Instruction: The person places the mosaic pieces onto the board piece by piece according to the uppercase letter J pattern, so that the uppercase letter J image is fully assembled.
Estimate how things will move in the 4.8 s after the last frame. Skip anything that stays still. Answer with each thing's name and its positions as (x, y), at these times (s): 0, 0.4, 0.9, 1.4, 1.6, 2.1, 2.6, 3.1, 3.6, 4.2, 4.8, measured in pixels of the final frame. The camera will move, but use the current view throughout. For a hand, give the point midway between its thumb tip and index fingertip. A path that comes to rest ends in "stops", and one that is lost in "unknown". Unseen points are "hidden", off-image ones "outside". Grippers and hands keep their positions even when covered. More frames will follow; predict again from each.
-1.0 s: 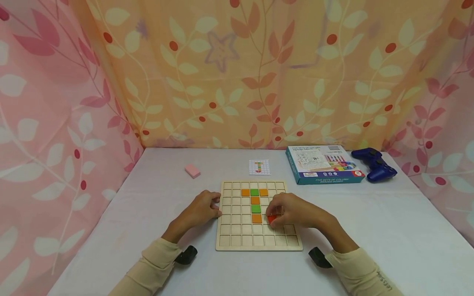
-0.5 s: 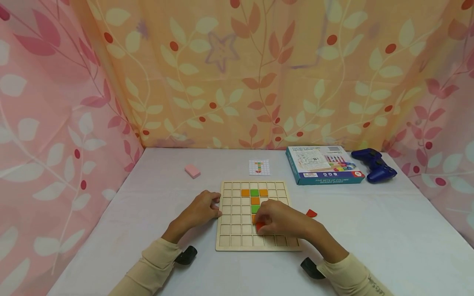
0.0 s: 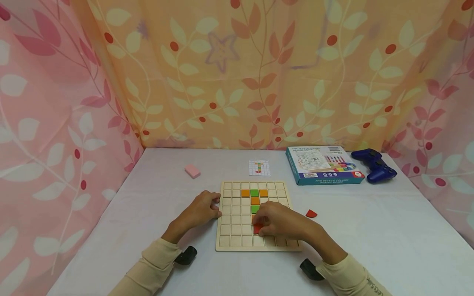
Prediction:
red quarter-circle mosaic piece: (311, 214) (311, 214) (311, 214) (311, 214) (311, 214) (309, 214) (308, 212) (302, 208) (284, 210) (261, 218) (249, 227)
right hand: (254, 232) (254, 230) (266, 218) (293, 208) (301, 209) (306, 214) (307, 214) (299, 211) (281, 213) (259, 221) (245, 232)

